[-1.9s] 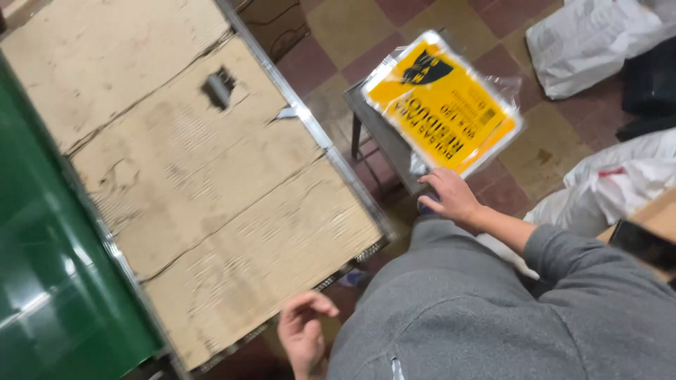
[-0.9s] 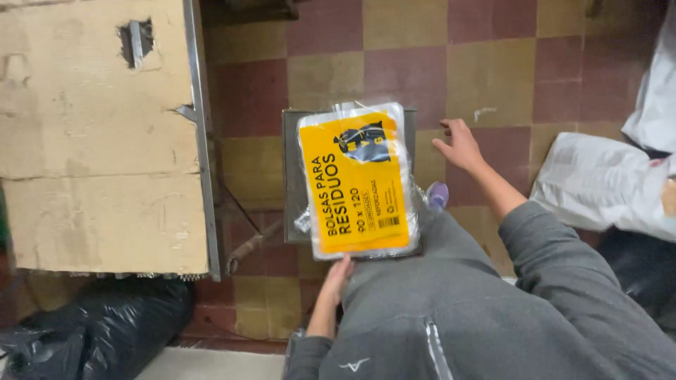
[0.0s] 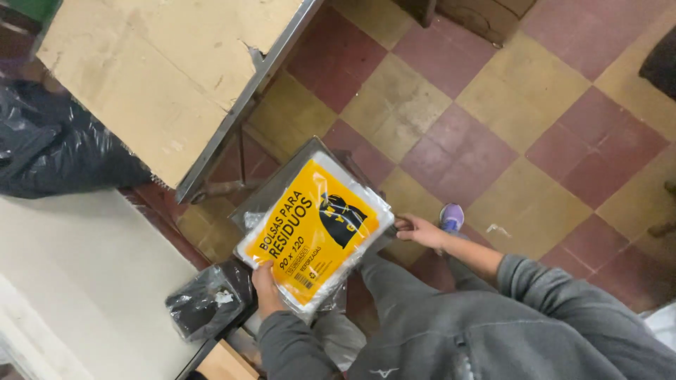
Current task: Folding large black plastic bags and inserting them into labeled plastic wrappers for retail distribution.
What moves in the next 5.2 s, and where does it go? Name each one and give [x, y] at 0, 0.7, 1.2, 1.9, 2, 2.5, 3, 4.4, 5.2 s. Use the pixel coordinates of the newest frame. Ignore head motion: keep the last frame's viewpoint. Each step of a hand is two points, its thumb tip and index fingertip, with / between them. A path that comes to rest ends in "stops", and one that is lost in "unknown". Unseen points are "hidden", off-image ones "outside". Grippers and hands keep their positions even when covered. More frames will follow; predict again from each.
gray metal stool: [296, 206] [417, 135] stops
stack of yellow printed wrappers: [315, 232] [413, 155] stops
left hand: [270, 255]/[266, 250] [331, 191]/[313, 194] outside outside outside outside outside outside outside/[281, 4]
right hand: [400, 233]/[398, 214] [550, 105]/[540, 105] outside outside outside outside outside outside outside

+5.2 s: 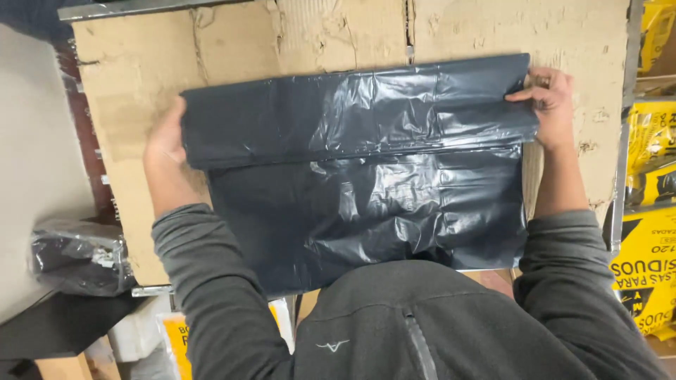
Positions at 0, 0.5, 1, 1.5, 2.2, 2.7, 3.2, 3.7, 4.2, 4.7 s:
bundle of black plastic bags: [361, 169] [353, 158] [362, 136] [364, 149] [394, 160] [413, 154] [460, 161] [422, 197] [439, 191] [455, 186]
yellow printed wrapper: hidden hidden hidden hidden hidden hidden hidden hidden outside [202, 359]
left hand: [162, 96]/[199, 99] [225, 96]/[226, 72] [204, 139]/[195, 129] [351, 186]/[340, 156] [316, 190]/[284, 152] [355, 220]/[351, 214] [373, 173]/[366, 178] [407, 165]/[389, 153] [267, 364]/[262, 361] [227, 333]/[232, 331]
right hand: [521, 105]/[515, 98] [477, 69]/[473, 43] [543, 98]/[547, 94] [378, 191]/[387, 155] [458, 135]/[492, 100] [359, 233]/[351, 211] [480, 205]/[455, 206] [483, 170]/[504, 129] unknown

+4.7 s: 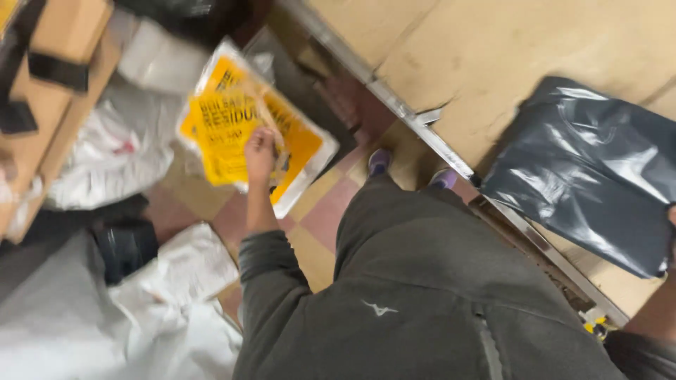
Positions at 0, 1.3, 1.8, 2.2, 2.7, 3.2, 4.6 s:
bundle of black plastic bags: [591, 174] [550, 141] [498, 107] [483, 110] [503, 103] outside hidden
yellow printed wrapper: [230, 132] outside outside outside outside outside hidden
left hand: [270, 130]/[273, 133] [483, 57]/[503, 29] [446, 2]/outside [441, 22]/[443, 11] [439, 69]/[440, 63] [654, 162]/[645, 158] [464, 102]/[459, 112]
right hand: [656, 196]/[656, 186] [595, 182]/[594, 181] [550, 88]/[551, 67] [574, 37]/[588, 33] [587, 89]/[586, 92] outside outside

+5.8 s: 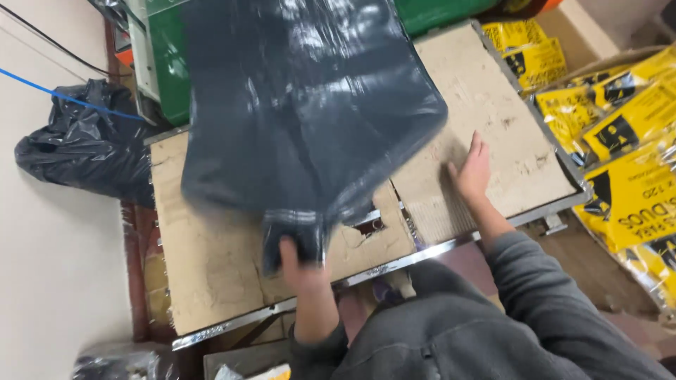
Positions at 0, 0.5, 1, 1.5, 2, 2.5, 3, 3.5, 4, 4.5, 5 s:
bundle of black plastic bags: [306, 111] [328, 183] [351, 192] [369, 245] [365, 223] [367, 247] [359, 264] [355, 263] [327, 255] [317, 275] [306, 275]
left hand: [284, 242]/[289, 218] [180, 143]/[182, 144] [261, 310]/[257, 316] [360, 345]/[343, 323] [363, 233]/[350, 204] [313, 197]/[315, 192] [175, 261]/[222, 236] [227, 244]/[222, 238] [246, 348]/[244, 335] [296, 306]/[263, 292] [264, 296]/[226, 279]
right hand: [449, 164]/[473, 132] [513, 183]/[502, 170] [493, 210]/[491, 215] [458, 326]/[451, 310] [390, 257]/[379, 226] [421, 121]/[428, 114] [455, 186]/[450, 182] [433, 157]/[425, 150] [476, 238]/[473, 235] [383, 267]/[387, 232] [367, 229]/[374, 196]

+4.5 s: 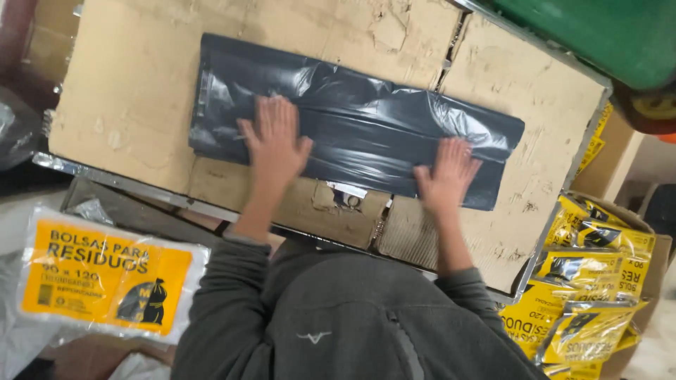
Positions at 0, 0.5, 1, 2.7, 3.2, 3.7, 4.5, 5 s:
bundle of black plastic bags: [354, 121] [340, 113] [358, 137] hidden hidden [424, 199] [485, 339] [434, 296]
yellow printed wrapper: hidden hidden hidden [26, 318] [28, 298] [80, 253] [422, 204] [390, 184]
left hand: [314, 135]/[291, 95] [285, 101]/[257, 50] [273, 194]/[272, 186] [228, 244]/[231, 234] [138, 293]/[132, 292] [79, 233]/[89, 235] [430, 218]/[429, 217] [370, 224]/[378, 207]
right hand: [415, 160]/[446, 132] [426, 115]/[461, 89] [308, 200]/[306, 169] unknown

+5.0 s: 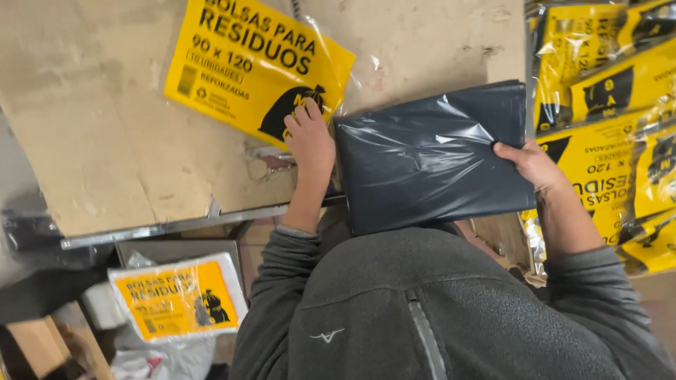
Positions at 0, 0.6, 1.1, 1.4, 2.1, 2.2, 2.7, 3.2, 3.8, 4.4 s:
bundle of black plastic bags: [435, 158] [413, 124] [341, 136] [341, 132] [346, 151] [373, 156] [438, 99] hidden hidden hidden
yellow printed wrapper: [259, 69] [219, 87] [241, 36] [238, 3] [299, 50] [321, 84] [563, 63] hidden hidden hidden
left hand: [314, 126]/[306, 105] [297, 142]/[273, 126] [249, 126]/[237, 115] [252, 119]/[242, 92] [288, 179]/[290, 147] [299, 198]/[304, 174] outside outside [114, 111]/[123, 93] outside
right hand: [496, 147]/[490, 140] [473, 109]/[467, 99] [408, 185]/[411, 187] [358, 34]/[361, 32] [393, 119]/[398, 118] [403, 147]/[410, 144] [526, 152]/[548, 115] unknown

